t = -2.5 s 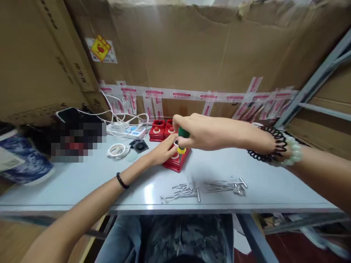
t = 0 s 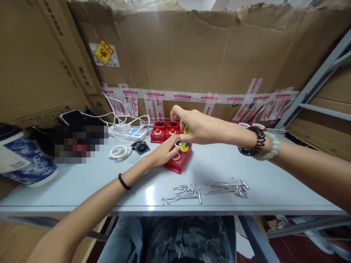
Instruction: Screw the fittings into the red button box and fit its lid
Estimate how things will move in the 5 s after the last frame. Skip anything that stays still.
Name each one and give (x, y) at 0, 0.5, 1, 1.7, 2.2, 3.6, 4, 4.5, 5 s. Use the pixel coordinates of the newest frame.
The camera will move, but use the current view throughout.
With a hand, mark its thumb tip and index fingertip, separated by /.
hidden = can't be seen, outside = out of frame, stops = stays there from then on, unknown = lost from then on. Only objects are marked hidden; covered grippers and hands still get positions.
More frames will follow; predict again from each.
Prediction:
green and yellow screwdriver: (185, 142) (180, 140) (182, 142) (183, 142) (181, 140) (180, 133) (197, 128) (207, 132) (213, 131)
right hand: (181, 137)/(174, 124) (177, 138)/(175, 131) (179, 139)/(174, 135) (182, 139)/(176, 131) (179, 139)/(176, 132) (179, 130)/(175, 122) (194, 126)/(190, 118) (204, 129)/(201, 122) (210, 129)/(207, 120)

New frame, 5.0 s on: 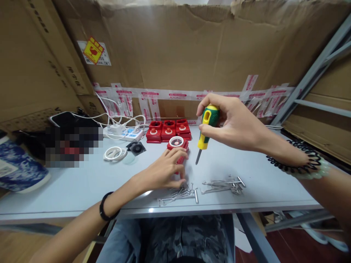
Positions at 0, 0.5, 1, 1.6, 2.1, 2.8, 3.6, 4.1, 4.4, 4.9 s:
green and yellow screwdriver: (207, 130) (202, 132) (198, 133) (183, 137) (194, 135) (198, 134) (191, 140) (189, 140) (195, 139) (194, 139)
white plastic ring: (176, 141) (177, 142) (170, 141) (169, 144) (170, 146) stops
black button module with red center: (176, 142) (177, 142) (170, 143) (170, 145) (170, 148) stops
left hand: (185, 181)/(182, 178) (173, 159)/(182, 144) (177, 146)/(176, 135) (173, 153)/(174, 139) (177, 157)/(175, 143) (179, 157)/(176, 145) stops
right hand: (204, 127)/(201, 119) (200, 127)/(197, 120) (193, 129)/(193, 123) (181, 135)/(179, 130) (192, 132)/(191, 127) (193, 130)/(195, 126) (182, 132)/(190, 131) (181, 132)/(194, 132) (188, 135)/(196, 133) (187, 130)/(187, 126)

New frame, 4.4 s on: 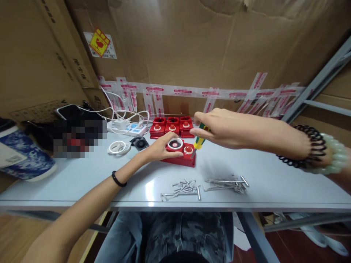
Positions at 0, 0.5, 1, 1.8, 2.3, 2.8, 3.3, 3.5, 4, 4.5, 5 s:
green and yellow screwdriver: (201, 137) (200, 136) (200, 134) (201, 131) (202, 130) (202, 133) (201, 131) (199, 130) (201, 131) stops
right hand: (194, 132)/(202, 130) (193, 127)/(194, 123) (195, 125)/(193, 118) (195, 127)/(198, 114) (196, 127)/(198, 114) (194, 124)/(193, 115) (193, 125)/(201, 116) (193, 129)/(194, 117) (194, 135)/(190, 120) (194, 134)/(195, 119) (199, 130)/(195, 120)

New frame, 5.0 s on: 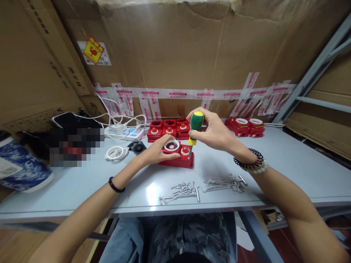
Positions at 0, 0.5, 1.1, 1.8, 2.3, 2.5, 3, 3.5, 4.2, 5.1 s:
green and yellow screwdriver: (195, 129) (193, 142) (191, 152) (190, 154) (188, 150) (186, 177) (194, 147) (219, 126) (215, 130) (210, 136)
red button box lid: (178, 153) (178, 152) (177, 152) (178, 152) (178, 153) (178, 152) (178, 149) (195, 119) (192, 126) (186, 136)
white plastic ring: (172, 145) (172, 146) (172, 145) (172, 146) (173, 146) (172, 146) (171, 144) (192, 111) (189, 118) (180, 130)
black button module with red center: (172, 147) (172, 146) (172, 147) (172, 147) (173, 147) (172, 147) (171, 146) (171, 150) (140, 146) (140, 145)
left hand: (180, 155)/(176, 144) (180, 155)/(177, 144) (180, 156)/(177, 144) (180, 156)/(178, 145) (179, 156)/(178, 144) (179, 156)/(178, 144) (179, 153)/(176, 142) (173, 153)/(175, 134) (151, 141)/(150, 139) (138, 162)/(140, 150)
right hand: (193, 132)/(189, 122) (184, 147)/(195, 146) (187, 157)/(196, 159) (190, 160)/(195, 161) (188, 160)/(192, 158) (189, 184)/(195, 179) (183, 162)/(182, 139) (200, 133)/(202, 119) (198, 135)/(200, 125) (194, 143)/(192, 131)

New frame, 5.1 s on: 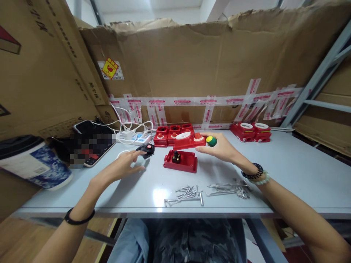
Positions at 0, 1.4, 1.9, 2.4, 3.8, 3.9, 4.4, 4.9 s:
green and yellow screwdriver: (212, 141) (224, 176) (205, 152) (212, 146) (203, 160) (203, 157) (211, 145) (208, 149)
red button box lid: (189, 141) (204, 155) (190, 148) (197, 142) (188, 156) (188, 155) (196, 141) (193, 144)
white plastic ring: (183, 136) (189, 146) (182, 144) (188, 144) (178, 153) (179, 152) (187, 141) (138, 155)
left hand: (145, 166)/(147, 154) (193, 160)/(196, 135) (177, 130)/(188, 134) (188, 153)/(192, 134) (181, 138)/(185, 157) (180, 137)/(186, 149) (189, 152)/(189, 134) (143, 159)/(144, 150)
right hand: (196, 148)/(195, 137) (199, 143)/(192, 148) (195, 153)/(191, 130) (193, 161)/(199, 123) (197, 154)/(182, 145) (197, 154)/(185, 140) (194, 160)/(197, 123) (192, 159)/(194, 127)

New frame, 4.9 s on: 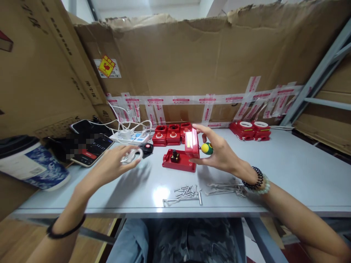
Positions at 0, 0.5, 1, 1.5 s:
green and yellow screwdriver: (207, 148) (206, 148) (205, 142) (194, 153)
red button box lid: (192, 142) (191, 144) (196, 146) (181, 155)
white plastic ring: (136, 154) (119, 168) stops
left hand: (142, 158)/(142, 150) (141, 161)/(144, 150) (186, 146)/(191, 125) (171, 146)/(172, 146)
right hand: (191, 158)/(192, 126) (191, 159)/(191, 126) (192, 144)/(187, 147) (183, 168)/(182, 145)

